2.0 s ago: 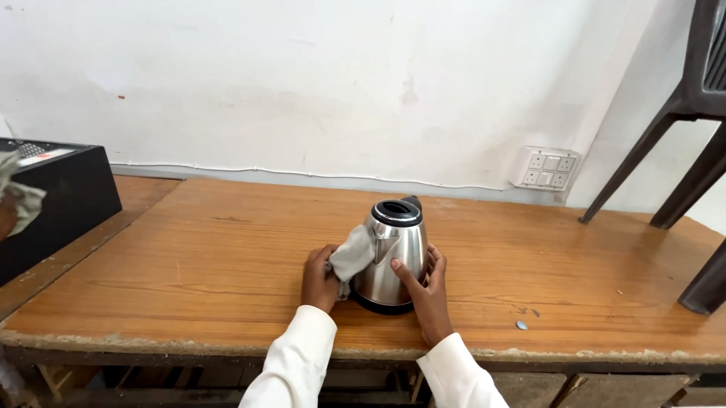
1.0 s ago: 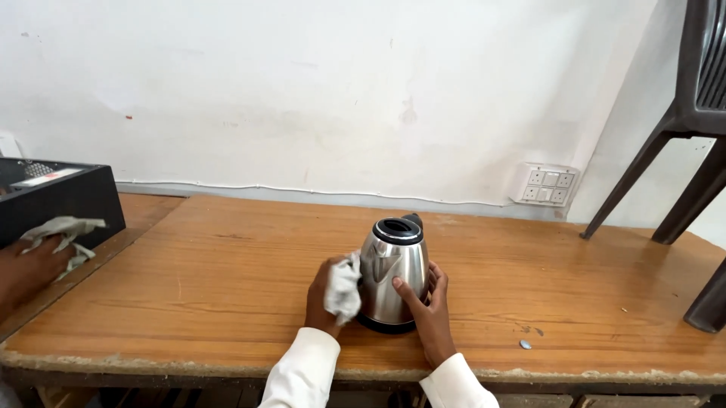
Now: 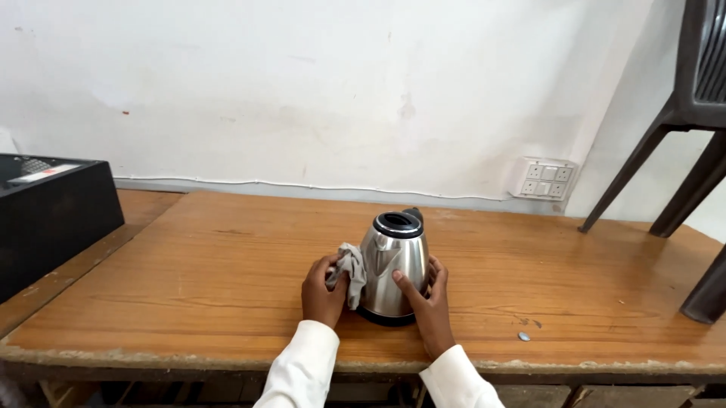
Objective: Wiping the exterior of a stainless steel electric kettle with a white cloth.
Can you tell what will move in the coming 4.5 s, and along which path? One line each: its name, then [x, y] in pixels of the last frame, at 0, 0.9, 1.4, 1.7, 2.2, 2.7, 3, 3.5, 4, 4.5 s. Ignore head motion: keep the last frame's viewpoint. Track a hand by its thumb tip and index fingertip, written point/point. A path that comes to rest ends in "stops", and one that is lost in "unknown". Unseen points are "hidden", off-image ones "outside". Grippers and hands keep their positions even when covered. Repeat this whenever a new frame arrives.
white cloth: [349, 271] [349, 261] [348, 259] [354, 258] [356, 257] [343, 270] [351, 260] [343, 272] [331, 263] [339, 265]
left hand: [345, 273]/[340, 257] [350, 273]/[347, 258] [354, 271]/[348, 255] [359, 270]/[350, 258] [358, 273]/[352, 266] [346, 280]/[341, 268] [356, 272]/[351, 262] [345, 283]/[344, 272] [332, 271]/[333, 258] [344, 272]/[344, 256]
right hand: [398, 276]/[430, 256] [399, 278]/[430, 258] [399, 277]/[431, 258] [401, 278]/[431, 258] [401, 278]/[432, 258] [400, 281]/[431, 260] [400, 279]/[430, 259] [400, 280]/[431, 260] [379, 304]/[419, 253] [390, 289]/[425, 254]

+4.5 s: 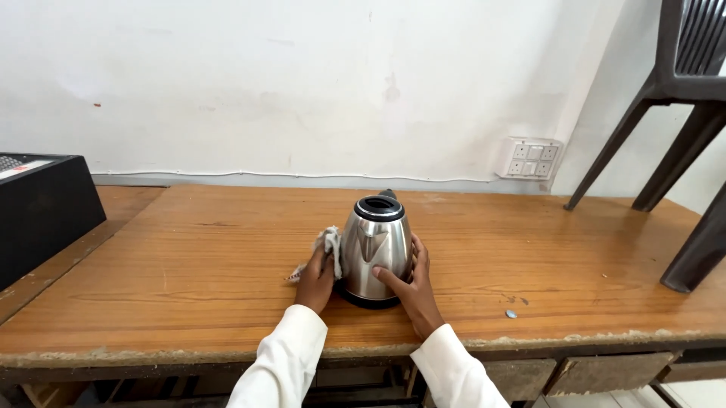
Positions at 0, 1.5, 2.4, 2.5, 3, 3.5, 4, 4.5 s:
white cloth: [327, 249] [327, 247] [328, 244] [326, 234] [318, 241] [319, 246] [325, 248] [321, 262]
left hand: [332, 256]/[331, 240] [333, 254]/[337, 255] [333, 249]/[339, 242] [332, 253]/[336, 242] [331, 252]/[337, 243] [334, 255]/[336, 240] [324, 249]/[320, 237] [305, 244]/[306, 235]
right hand: [377, 270]/[412, 234] [386, 262]/[409, 224] [393, 257]/[412, 226] [399, 252]/[410, 227] [413, 249]/[410, 232] [416, 249]/[410, 233] [434, 249]/[421, 243] [436, 249]/[423, 246]

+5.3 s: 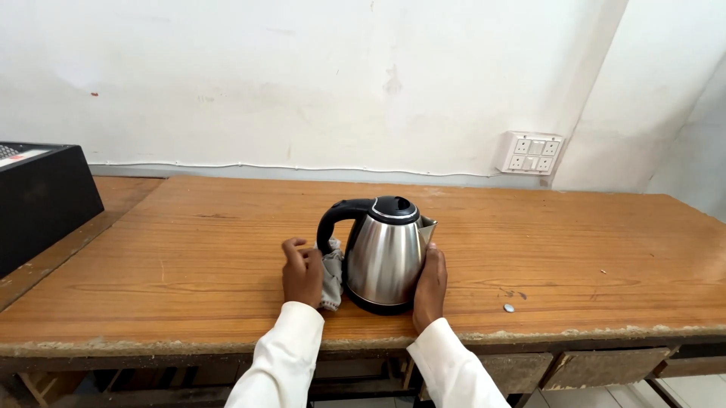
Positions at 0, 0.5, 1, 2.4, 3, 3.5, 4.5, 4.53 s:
stainless steel electric kettle: [385, 255] [384, 251] [383, 253] [382, 253] [379, 250] [381, 247] [379, 237] [379, 237]
white cloth: [330, 277] [306, 238] [324, 229] [336, 245] [300, 238] [312, 244] [334, 254] [334, 253]
left hand: [316, 249]/[304, 241] [295, 234]/[295, 237] [313, 225]/[318, 227] [332, 245]/[327, 233] [286, 234]/[281, 234] [305, 238]/[309, 234] [318, 251]/[321, 232] [318, 248]/[321, 230]
right hand: [435, 247]/[417, 248] [432, 247]/[416, 252] [428, 244]/[415, 242] [425, 240]/[417, 228] [420, 240]/[415, 232] [401, 241]/[421, 228] [359, 275]/[361, 263] [358, 275]/[362, 268]

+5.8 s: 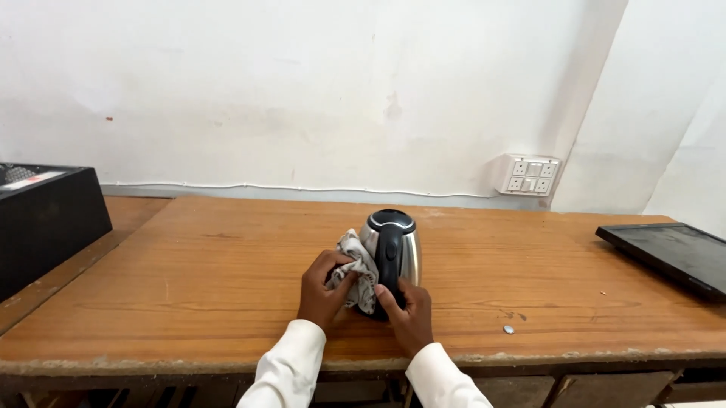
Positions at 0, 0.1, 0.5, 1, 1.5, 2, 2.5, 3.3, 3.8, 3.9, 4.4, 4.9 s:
white cloth: [355, 270] [358, 262] [347, 279] [365, 223] [379, 210] [355, 257] [346, 274] [364, 232] [361, 236] [353, 253] [356, 261] [360, 254]
left hand: [357, 271]/[351, 264] [359, 259]/[354, 251] [348, 265]/[340, 260] [365, 217]/[352, 208] [381, 209]/[372, 202] [351, 241]/[345, 246] [349, 268]/[338, 268] [373, 239]/[361, 236] [372, 237]/[355, 241] [361, 246]/[345, 249] [362, 243]/[351, 255] [368, 241]/[353, 256]

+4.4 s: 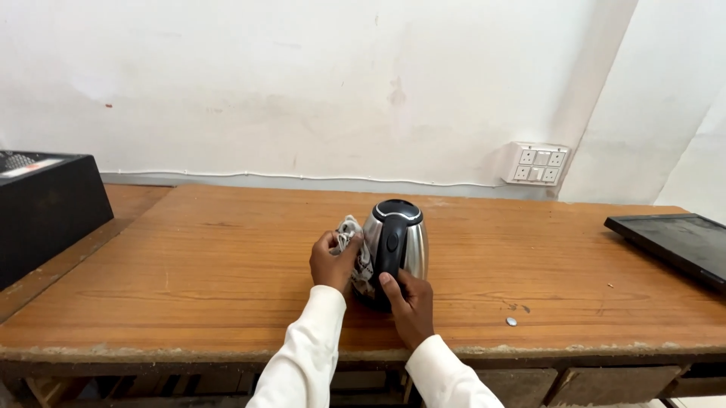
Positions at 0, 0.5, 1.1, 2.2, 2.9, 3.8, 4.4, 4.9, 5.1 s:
white cloth: [354, 249] [358, 243] [366, 228] [359, 274] [358, 252] [365, 282] [369, 266] [365, 267] [353, 273]
left hand: [360, 231]/[349, 244] [366, 229]/[351, 244] [368, 219]/[364, 223] [369, 278]/[358, 267] [366, 270]/[363, 258] [374, 303]/[368, 290] [376, 299]/[371, 282] [367, 297]/[364, 282] [358, 297]/[353, 283]
right hand: [384, 273]/[384, 288] [384, 272]/[384, 289] [384, 272]/[381, 284] [383, 273]/[378, 280] [385, 279]/[382, 283] [406, 270]/[409, 300] [406, 270]/[412, 298] [406, 269]/[399, 294] [407, 270]/[398, 295]

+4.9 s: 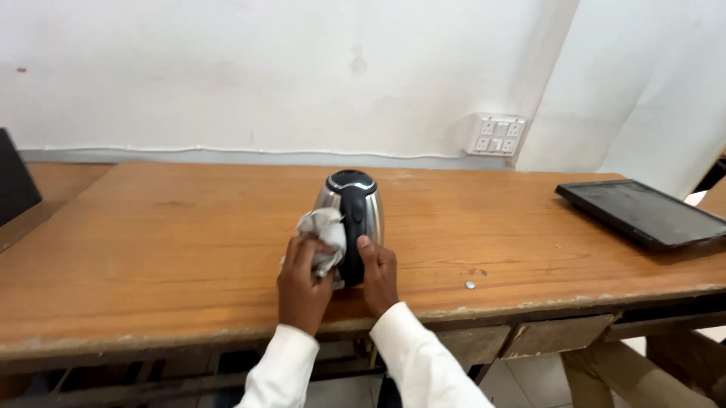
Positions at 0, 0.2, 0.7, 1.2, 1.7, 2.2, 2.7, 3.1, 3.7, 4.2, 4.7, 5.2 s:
white cloth: [323, 238] [312, 245] [316, 250] [315, 255] [316, 231] [322, 238] [320, 244] [329, 246] [330, 233] [330, 249] [323, 268] [317, 251]
left hand: [327, 268]/[322, 252] [318, 269]/[312, 255] [324, 272]/[318, 258] [322, 255]/[315, 252] [321, 229]/[306, 228] [325, 234]/[301, 208] [314, 238]/[301, 220] [329, 242]/[318, 226] [330, 235]/[324, 216] [328, 242]/[321, 229] [315, 257]/[308, 251] [309, 245]/[310, 245]

